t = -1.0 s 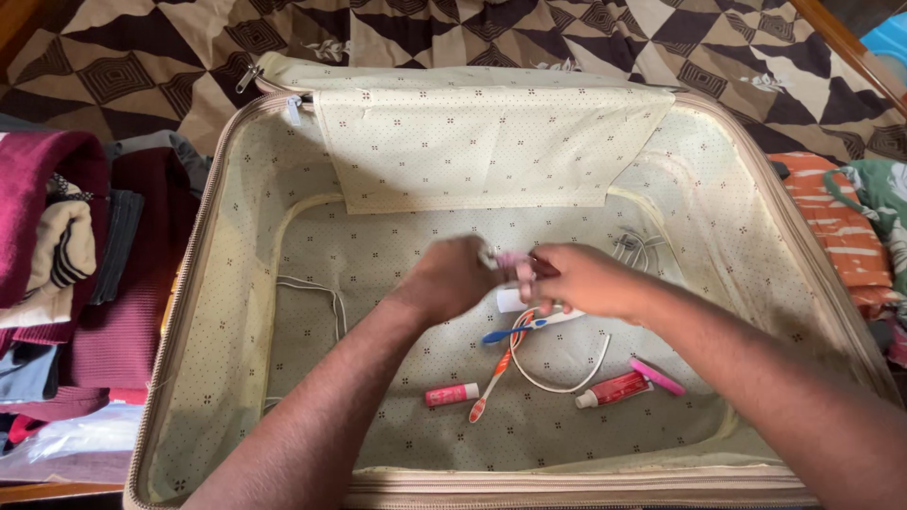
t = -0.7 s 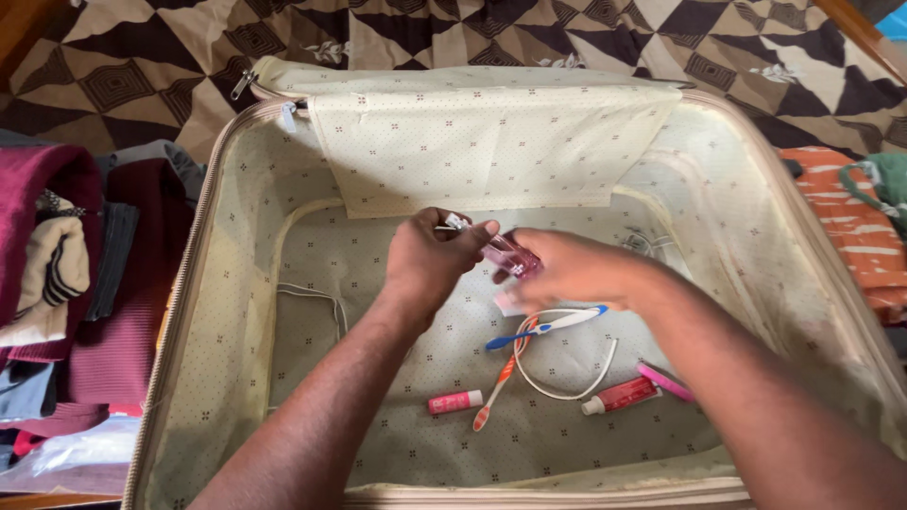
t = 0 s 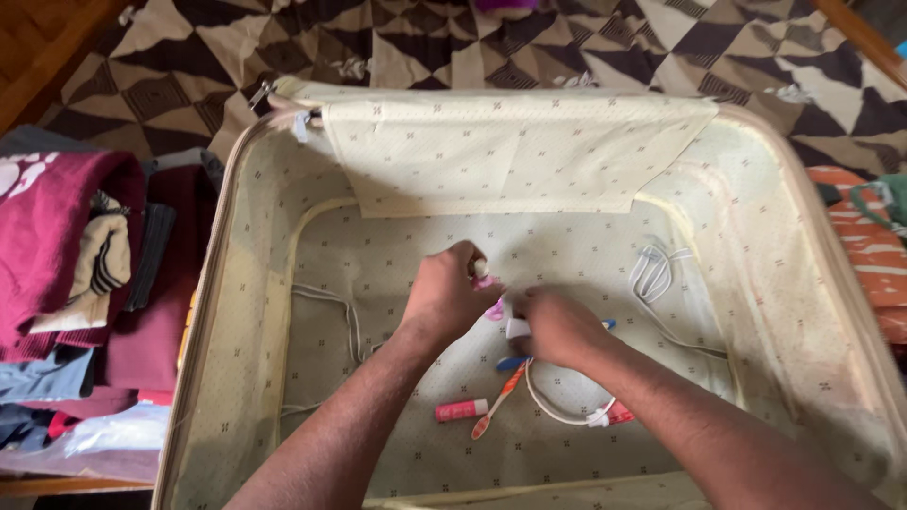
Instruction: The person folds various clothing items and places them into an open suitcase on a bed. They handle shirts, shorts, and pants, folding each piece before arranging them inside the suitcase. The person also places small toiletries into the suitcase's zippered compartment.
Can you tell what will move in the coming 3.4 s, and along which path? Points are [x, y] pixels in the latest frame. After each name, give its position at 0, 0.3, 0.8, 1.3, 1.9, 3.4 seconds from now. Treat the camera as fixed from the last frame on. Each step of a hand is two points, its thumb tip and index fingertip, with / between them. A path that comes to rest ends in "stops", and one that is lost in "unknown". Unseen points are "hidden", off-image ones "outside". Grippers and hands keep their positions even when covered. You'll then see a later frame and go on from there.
small pink perfume bottle: [490, 293] [497, 306] [503, 306] [506, 304] [505, 310] [503, 315]
white bottle cap: [517, 326] [567, 259] [538, 262] [526, 268] [565, 261] [518, 290]
left hand: [498, 288]/[479, 264] [510, 315]/[495, 281] [519, 313]/[499, 295] [521, 317]/[499, 309] [505, 317]/[504, 304] [508, 320]/[504, 304]
right hand: [519, 341]/[520, 313] [554, 281]/[573, 263] [538, 276]/[533, 251] [529, 287]/[519, 253] [574, 288]/[568, 235] [526, 304]/[510, 273]

